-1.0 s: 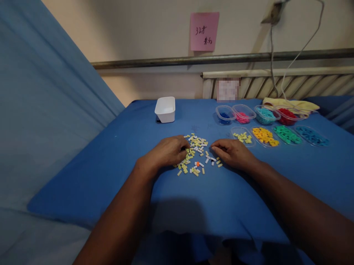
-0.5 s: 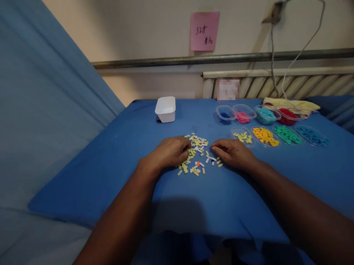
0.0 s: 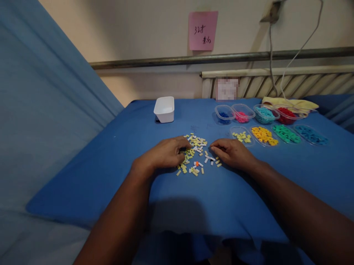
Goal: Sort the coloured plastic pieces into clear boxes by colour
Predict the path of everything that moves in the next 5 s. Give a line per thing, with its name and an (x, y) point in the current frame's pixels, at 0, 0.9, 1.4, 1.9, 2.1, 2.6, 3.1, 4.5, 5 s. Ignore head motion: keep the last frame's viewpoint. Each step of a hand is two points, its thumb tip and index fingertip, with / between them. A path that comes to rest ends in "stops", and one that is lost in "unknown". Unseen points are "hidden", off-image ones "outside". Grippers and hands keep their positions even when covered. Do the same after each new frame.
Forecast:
pale yellow plastic piece: hidden hidden hidden hidden (201, 155) (205, 148) (203, 157) (238, 131) hidden
left hand: (182, 156)/(193, 151) (186, 156)/(193, 149) (186, 156)/(189, 153) (186, 156)/(191, 156) (187, 155)/(192, 156) (189, 153)/(195, 151) (194, 144)/(199, 143) (180, 138)/(183, 138) (184, 143)/(183, 147)
right hand: (213, 149)/(210, 151) (213, 150)/(210, 152) (213, 150)/(210, 151) (207, 153)/(203, 154) (205, 155)/(201, 156) (206, 151)/(202, 151) (205, 160)/(202, 158) (238, 131)/(236, 128) (234, 133)/(231, 129)

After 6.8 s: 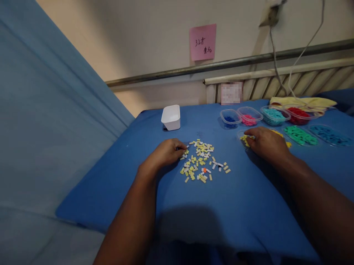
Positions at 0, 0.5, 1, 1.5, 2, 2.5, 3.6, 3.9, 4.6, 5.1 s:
left hand: (184, 152)/(188, 152) (184, 152)/(190, 150) (186, 156)/(194, 154) (195, 155)/(198, 152) (216, 152)/(212, 149) (212, 146)/(211, 150) (195, 144)/(200, 143) (194, 147)/(197, 148) (216, 149)/(214, 147) (214, 148)/(211, 139)
right hand: (248, 137)/(245, 134) (216, 161)/(213, 163) (218, 156)/(214, 157) (216, 155)/(212, 154) (215, 152)/(209, 151) (217, 149)/(212, 147) (216, 152)/(211, 147) (213, 160)/(205, 159) (214, 151)/(210, 150) (214, 152)/(211, 150)

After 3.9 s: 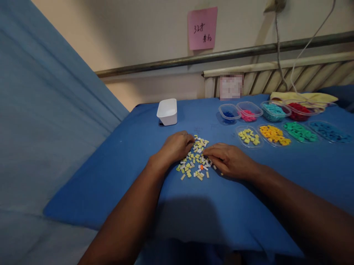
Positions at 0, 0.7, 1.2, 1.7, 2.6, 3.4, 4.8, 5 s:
left hand: (191, 144)/(194, 145) (214, 146)/(212, 144) (212, 145)/(209, 135) (194, 137)/(198, 141) (196, 138)/(199, 141) (215, 138)/(220, 137) (192, 145)/(198, 145) (192, 146)/(198, 145)
right hand: (210, 157)/(202, 156) (212, 147)/(208, 146) (212, 149)/(208, 146) (219, 140)/(214, 138) (216, 140)/(212, 137) (214, 138)/(213, 135) (217, 142)/(211, 142) (210, 142)/(206, 145)

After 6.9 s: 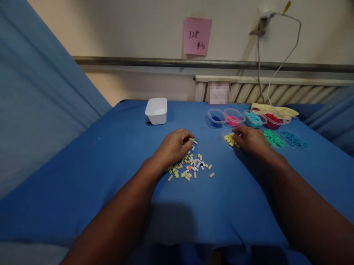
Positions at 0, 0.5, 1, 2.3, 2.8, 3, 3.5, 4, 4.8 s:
pale yellow plastic piece: (192, 140) (202, 142) (202, 143) (231, 136) hidden hidden hidden hidden hidden
left hand: (191, 142)/(195, 141) (205, 141)/(205, 140) (205, 141)/(203, 138) (175, 134)/(178, 134) (174, 148)/(180, 148) (175, 149)/(178, 149) (186, 159)/(191, 162) (186, 160)/(189, 164) (185, 162)/(187, 168)
right hand: (237, 136)/(234, 131) (204, 146)/(200, 141) (202, 148)/(204, 146) (233, 136)/(233, 135) (227, 135)/(226, 133) (215, 143)/(212, 142) (195, 157)/(190, 158) (197, 158)/(192, 161) (198, 156)/(193, 154)

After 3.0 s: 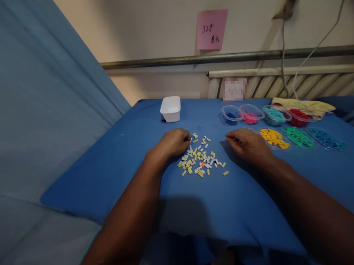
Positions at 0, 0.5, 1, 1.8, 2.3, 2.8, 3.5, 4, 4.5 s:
pale yellow plastic piece: hidden hidden hidden hidden (210, 139) (213, 142) (217, 141) (252, 139) (250, 142)
left hand: (188, 145)/(191, 144) (198, 154)/(203, 158) (198, 155)/(201, 159) (197, 157)/(199, 163) (210, 142)/(211, 141) (212, 141)/(215, 141) (215, 142)/(221, 143) (208, 138)/(212, 136) (199, 148)/(202, 148)
right hand: (229, 140)/(225, 138) (207, 153)/(202, 154) (209, 154)/(204, 157) (211, 152)/(206, 150) (208, 146)/(210, 143) (209, 142)/(210, 141) (213, 140)/(215, 137) (258, 138)/(252, 138) (254, 141)/(251, 141)

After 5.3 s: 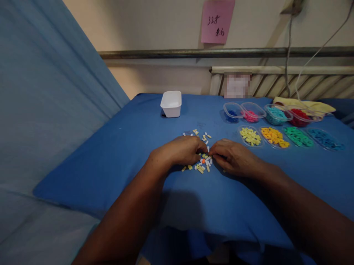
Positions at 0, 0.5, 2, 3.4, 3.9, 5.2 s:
left hand: (197, 159)/(209, 159) (203, 159)/(209, 162) (218, 141)/(216, 141) (189, 154)/(196, 150) (191, 154)/(192, 154) (196, 158)/(196, 161)
right hand: (215, 158)/(210, 160) (217, 156)/(212, 156) (216, 140)/(218, 139) (223, 145)/(220, 145) (220, 148)/(216, 149) (214, 146)/(213, 142)

